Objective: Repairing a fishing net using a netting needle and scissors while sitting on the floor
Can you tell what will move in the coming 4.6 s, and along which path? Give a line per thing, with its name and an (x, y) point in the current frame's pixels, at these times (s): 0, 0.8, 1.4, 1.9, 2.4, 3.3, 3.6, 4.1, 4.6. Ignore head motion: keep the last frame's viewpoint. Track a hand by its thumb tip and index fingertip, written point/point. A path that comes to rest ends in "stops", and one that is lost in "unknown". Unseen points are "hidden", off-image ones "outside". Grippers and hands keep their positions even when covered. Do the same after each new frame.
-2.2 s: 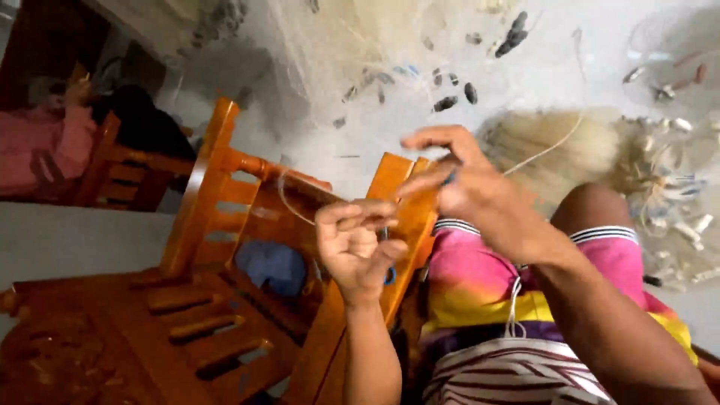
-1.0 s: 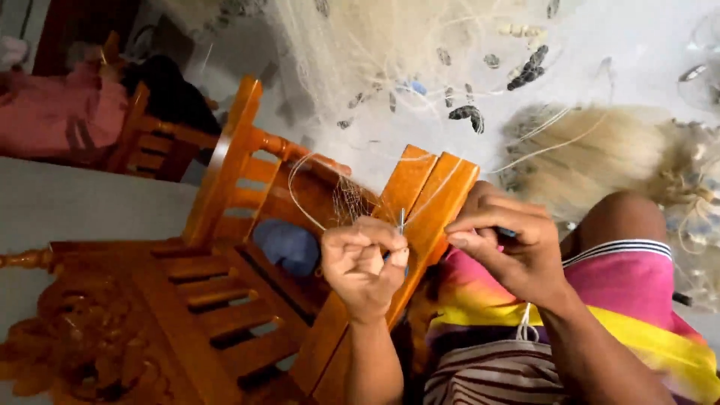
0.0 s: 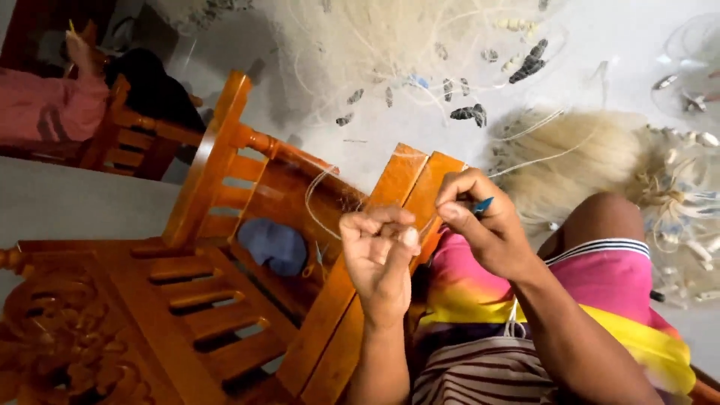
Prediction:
blue netting needle: (481, 207) (489, 231) (544, 271) hidden hidden (453, 329) (465, 338) (464, 289) (464, 289)
blue-handled scissors: (405, 226) (405, 226) (405, 226) (398, 254) (410, 249) (416, 323) (420, 349) (470, 257) (438, 248)
nylon fishing net with white edge cord: (351, 202) (372, 203) (355, 205) (342, 199) (331, 203) (352, 195) (350, 199) (341, 204) (335, 202)
left hand: (412, 234)/(373, 226) (421, 252)/(378, 248) (386, 282)/(370, 258) (345, 287)/(355, 254) (336, 282)/(352, 245) (347, 273)/(361, 239) (342, 284)/(361, 244) (400, 280)/(351, 260) (383, 266)/(338, 256)
right hand: (446, 204)/(442, 202) (446, 229)/(441, 222) (476, 244)/(481, 228) (407, 287)/(406, 263) (415, 266)/(427, 246) (432, 342)/(438, 339) (453, 359)/(415, 329) (534, 289)/(499, 235) (519, 255)/(458, 213)

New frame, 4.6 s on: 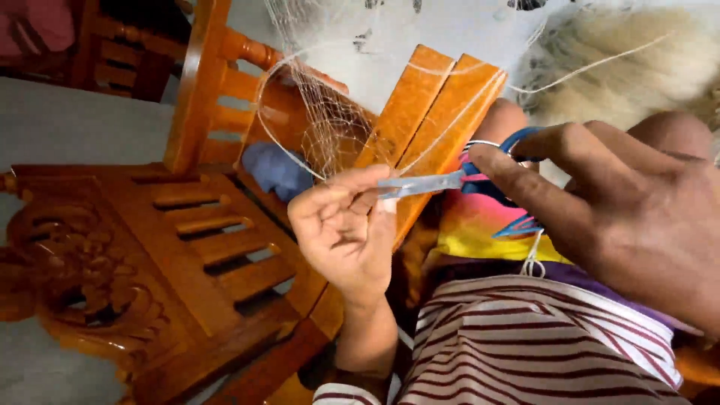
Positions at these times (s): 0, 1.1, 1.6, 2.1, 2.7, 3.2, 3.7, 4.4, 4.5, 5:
blue netting needle: (520, 227) (520, 227) (520, 227) (520, 227) hidden hidden outside (515, 88) (598, 20) (555, 62)
blue-handled scissors: (456, 180) (441, 159) (439, 166) (492, 147) (394, 197) (423, 186) stops
nylon fishing net with white edge cord: (332, 129) (337, 110) (342, 122) (319, 125) (291, 128) (312, 108) (344, 96) (366, 98) (360, 102) (362, 106)
left hand: (389, 205)/(337, 193) (373, 176)/(345, 176) (373, 185)/(348, 186) (329, 216)/(323, 183) (257, 206)/(299, 173) (393, 205)/(332, 158) (407, 162)/(353, 147) (462, 164)/(407, 142) (441, 165)/(393, 142) (493, 167)/(404, 149)
right hand: (548, 190)/(478, 141) (512, 171)/(472, 128) (519, 176)/(465, 134) (533, 207)/(512, 146) (422, 189)/(419, 200) (448, 175)/(406, 137) outside (520, 53)/(448, 27) outside outside/(476, 34)

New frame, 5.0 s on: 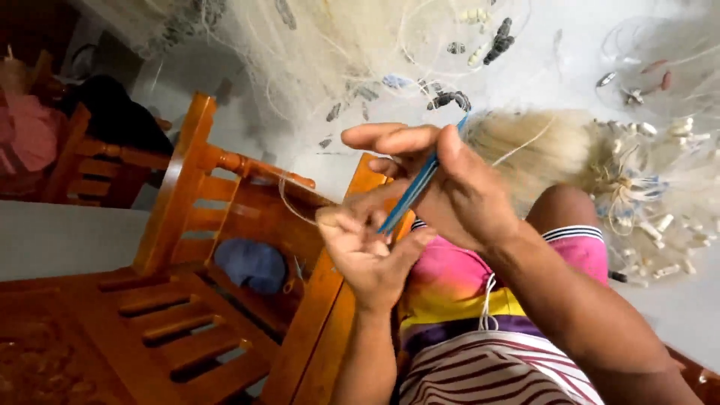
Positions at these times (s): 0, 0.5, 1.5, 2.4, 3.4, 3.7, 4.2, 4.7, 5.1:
blue netting needle: (421, 180) (444, 195) (477, 215) (446, 230) (415, 215) (417, 223) (415, 237) stops
nylon fishing net with white edge cord: (315, 197) (298, 193) (284, 213) (294, 220) (300, 222) (306, 218) (311, 224) (310, 222) (303, 223)
left hand: (424, 237)/(354, 227) (359, 232)/(323, 220) (354, 244)/(301, 248) (366, 248)/(327, 256) (363, 262)/(326, 248) (365, 255)/(327, 246) (368, 262)/(324, 259) (367, 259)/(329, 253) (358, 252)/(326, 258)
right hand: (450, 131)/(382, 154) (476, 186)/(422, 187) (414, 212)/(413, 204) (388, 241)/(388, 239) (378, 229)/(377, 223) (377, 229)/(377, 224) (370, 241)/(372, 238) (373, 243)/(372, 237) (370, 241)/(366, 240)

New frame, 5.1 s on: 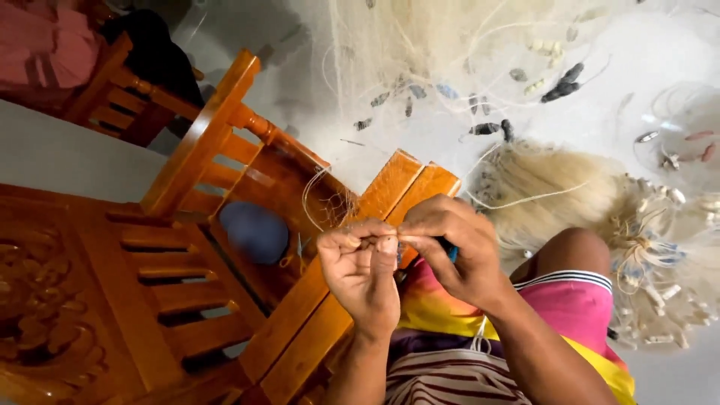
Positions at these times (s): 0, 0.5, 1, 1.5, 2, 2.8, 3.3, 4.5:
blue netting needle: (450, 250) (482, 235) (422, 224) (401, 226) (355, 314) (585, 324) (546, 247) (551, 224)
nylon fishing net with white edge cord: (342, 202) (321, 193) (327, 196) (341, 195) (353, 190) (351, 194) (348, 190) (353, 201)
left hand: (390, 246)/(356, 244) (372, 232)/(337, 234) (373, 232)/(338, 237) (378, 229)/(361, 232) (393, 251)/(351, 248) (391, 246)/(348, 241) (387, 237)/(343, 236) (395, 229)/(356, 236)
right hand: (406, 239)/(404, 236) (480, 230)/(453, 216) (417, 226)/(412, 220) (397, 234)/(388, 221) (393, 242)/(400, 251) (639, 282)/(651, 247) (569, 226)/(579, 207) (594, 213)/(527, 253)

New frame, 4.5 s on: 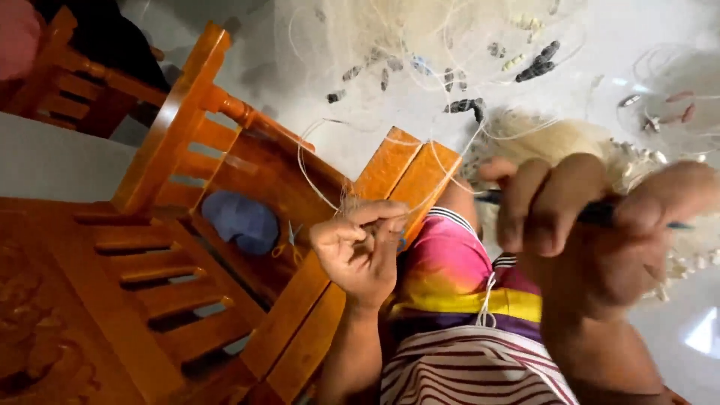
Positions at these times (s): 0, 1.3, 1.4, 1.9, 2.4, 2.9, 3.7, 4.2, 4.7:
blue netting needle: (585, 210) (488, 347) (473, 342) (446, 242) (415, 245) (491, 215) (498, 257) (433, 224) (422, 232)
nylon fishing net with white edge cord: (347, 196) (341, 186) (345, 190) (352, 199) (366, 204) (354, 204) (352, 205) (362, 213) (367, 199)
left hand: (395, 222)/(354, 234) (401, 253)/(343, 248) (408, 262)/(344, 247) (406, 265)/(354, 261) (396, 266)/(376, 244) (410, 241)/(372, 237) (404, 234)/(358, 249) (416, 250)/(370, 260) (420, 258)/(384, 246)
right hand: (637, 195)/(558, 245) (461, 333)/(421, 304) (450, 352)/(414, 307) (449, 251)/(443, 237) (432, 249)/(430, 234) (496, 236)/(477, 213) (451, 264)/(430, 266) (453, 218)/(438, 198) (415, 255)/(394, 257)

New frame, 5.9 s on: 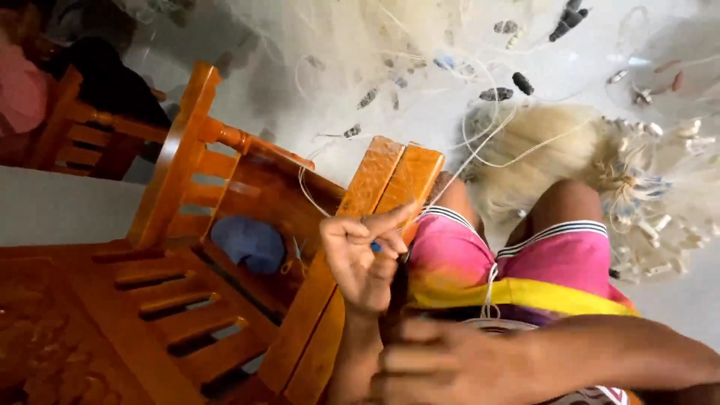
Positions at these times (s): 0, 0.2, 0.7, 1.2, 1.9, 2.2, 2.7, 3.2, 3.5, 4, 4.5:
blue netting needle: (371, 348) (370, 361) (409, 215) (404, 320) (400, 336) (421, 358) (413, 344) (397, 278) (386, 233) (403, 295) (390, 263)
nylon fishing net with white edge cord: (351, 194) (350, 198) (347, 209) (342, 201) (349, 199) (355, 200) (351, 198) (351, 199) (346, 199) (347, 195) (341, 197)
left hand: (390, 257)/(359, 239) (398, 247)/(363, 246) (392, 247)/(360, 251) (386, 240)/(353, 248) (385, 248)/(356, 246) (396, 244)/(360, 246) (397, 251)/(358, 254) (372, 249)/(364, 248) (364, 247)/(361, 239) (366, 238)/(363, 232) (371, 244)/(360, 236)
right hand: (404, 401)/(377, 387) (401, 353)/(378, 359) (422, 214)/(417, 203) (408, 340)/(397, 329) (399, 310)/(381, 278) (408, 316)/(391, 289) (406, 339)/(403, 297) (404, 210)/(413, 204) (393, 227)/(407, 226) (380, 344)/(370, 357) (423, 288)/(400, 255)

